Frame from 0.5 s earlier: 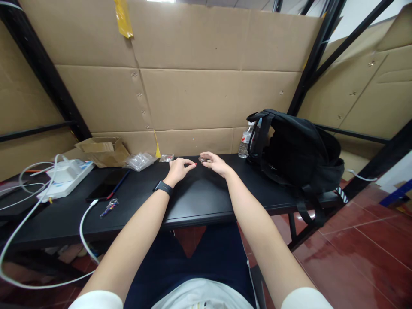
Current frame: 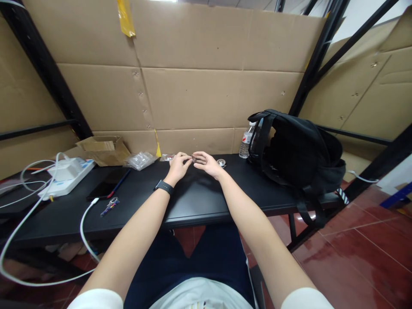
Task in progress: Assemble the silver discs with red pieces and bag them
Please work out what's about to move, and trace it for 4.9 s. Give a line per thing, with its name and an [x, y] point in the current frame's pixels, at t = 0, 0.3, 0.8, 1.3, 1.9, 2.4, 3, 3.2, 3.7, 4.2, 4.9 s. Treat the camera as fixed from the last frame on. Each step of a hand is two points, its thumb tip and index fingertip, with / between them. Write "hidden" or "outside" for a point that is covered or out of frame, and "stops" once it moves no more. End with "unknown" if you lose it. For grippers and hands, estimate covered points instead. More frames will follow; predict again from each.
silver disc: [196, 160] [196, 160] [195, 160] [196, 162] [195, 161] [195, 162] [195, 161] [195, 161] [194, 161] [194, 165] [198, 169]
small red piece: [193, 160] [194, 160] [193, 160] [194, 161] [192, 160] [193, 161] [193, 161] [193, 161] [196, 161] [196, 163] [199, 166]
right hand: [194, 166]/[194, 156] [194, 167]/[196, 156] [194, 167]/[197, 159] [194, 169]/[197, 160] [193, 168]/[197, 160] [194, 169]/[197, 160] [194, 169]/[198, 163] [194, 169]/[198, 163] [196, 163]/[196, 162] [197, 165]/[198, 168] [200, 164]/[200, 167]

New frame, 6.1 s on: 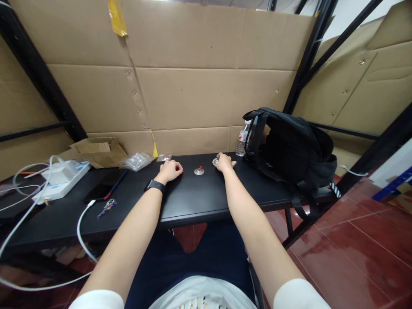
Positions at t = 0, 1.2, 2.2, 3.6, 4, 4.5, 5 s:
silver disc: [216, 161] [195, 158] [194, 160] [192, 162] [192, 163] [194, 161] [194, 165]
left hand: [181, 171]/[181, 172] [194, 161]/[192, 160] [192, 160]/[192, 160] [191, 163]/[192, 164] [192, 164]/[193, 165] [192, 159]/[194, 158] [194, 165]/[195, 165]
right hand: [217, 164]/[216, 158] [196, 159]/[198, 154] [193, 160]/[194, 161] [193, 165]/[193, 163] [194, 166]/[194, 165] [197, 165]/[196, 166] [195, 163]/[195, 165]

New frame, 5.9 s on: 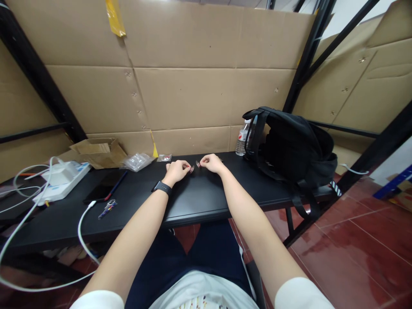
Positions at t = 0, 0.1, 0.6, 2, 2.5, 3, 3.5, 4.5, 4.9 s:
silver disc: [198, 165] [196, 165] [195, 168] [193, 167] [194, 167] [194, 168] [194, 167] [209, 154] [208, 164]
silver disc: [192, 169] [192, 168] [193, 169] [190, 168] [192, 168] [192, 169] [192, 168] [207, 154] [207, 165]
small red piece: [200, 165] [198, 165] [197, 167] [195, 166] [196, 167] [196, 168] [196, 167] [212, 154] [211, 158]
small red piece: [190, 168] [191, 168] [191, 168] [188, 168] [189, 169] [187, 171] [188, 170] [206, 155] hidden
small clear plastic bag: hidden hidden hidden hidden hidden hidden [142, 155] [195, 164] [196, 167]
small clear plastic bag: hidden hidden hidden hidden hidden hidden [139, 158] [162, 176] [162, 176]
left hand: [190, 168]/[191, 170] [190, 168]/[190, 169] [191, 169]/[191, 169] [188, 170]/[189, 170] [188, 170]/[189, 170] [160, 159]/[159, 157] [146, 157]/[144, 151] [198, 178]/[202, 176] [200, 179]/[204, 175]
right hand: [201, 165]/[200, 165] [199, 166]/[198, 166] [197, 170]/[193, 165] [191, 173]/[188, 167] [190, 176]/[189, 167] [190, 176]/[190, 169] [190, 176]/[190, 169] [206, 158]/[207, 154] [207, 169]/[207, 161]

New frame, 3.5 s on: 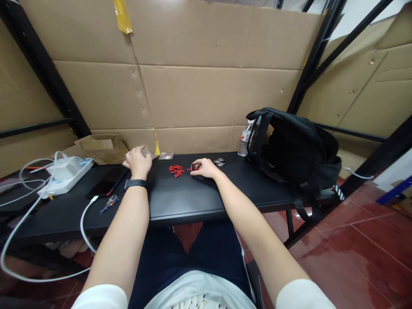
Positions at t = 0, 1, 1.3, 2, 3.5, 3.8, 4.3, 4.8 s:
silver disc: [195, 167] [211, 154] [209, 163] [209, 166] [204, 164] [205, 165] hidden hidden
silver disc: [193, 167] [209, 153] [208, 164] [207, 167] [202, 165] [204, 165] hidden hidden
small red piece: [198, 167] [214, 154] [213, 158] [211, 165] hidden hidden hidden hidden
small red piece: [189, 169] [207, 154] hidden hidden hidden hidden hidden hidden
small clear plastic bag: [144, 153] [196, 163] [197, 166] [199, 166] [201, 169] [200, 169] [198, 166] [198, 163]
small clear plastic bag: [142, 155] [164, 174] stops
left hand: [149, 154]/[146, 148] [199, 177]/[203, 175] [201, 178]/[206, 175] unknown
right hand: [191, 175]/[191, 168] [207, 158]/[209, 154] [209, 169]/[209, 161] [209, 173]/[207, 167] [202, 166]/[201, 162] [206, 173]/[202, 169] [204, 167]/[203, 167] [205, 167]/[205, 167]

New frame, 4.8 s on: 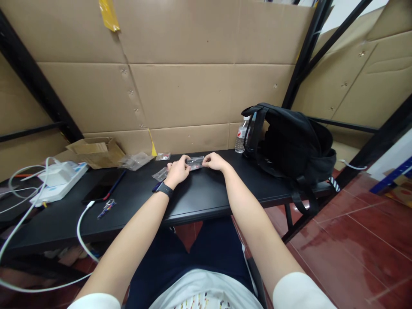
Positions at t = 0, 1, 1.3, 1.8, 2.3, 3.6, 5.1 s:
left hand: [189, 168]/[190, 160] [195, 173]/[195, 169] [191, 171]/[193, 169] [190, 168]/[190, 161] [193, 169]/[194, 161] [195, 172]/[195, 164] [194, 172]/[191, 164]

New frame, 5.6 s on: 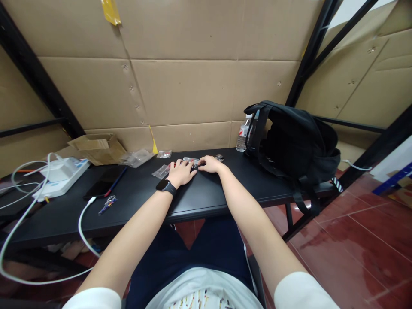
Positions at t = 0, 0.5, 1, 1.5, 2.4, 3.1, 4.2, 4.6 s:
silver disc: [220, 158] [220, 158] [220, 158] [220, 158] hidden [211, 159] [207, 162] [207, 161]
left hand: [196, 171]/[194, 162] [196, 171]/[194, 162] [196, 171]/[194, 162] [196, 171]/[195, 162] [196, 171]/[195, 162] [196, 171]/[195, 163] [163, 156]/[164, 156] [175, 169]/[176, 166]
right hand: [200, 169]/[198, 166] [200, 170]/[197, 167] [200, 170]/[197, 167] [199, 170]/[197, 167] [206, 163]/[207, 158] [212, 164]/[209, 158] [206, 167]/[207, 160] [206, 167]/[208, 157]

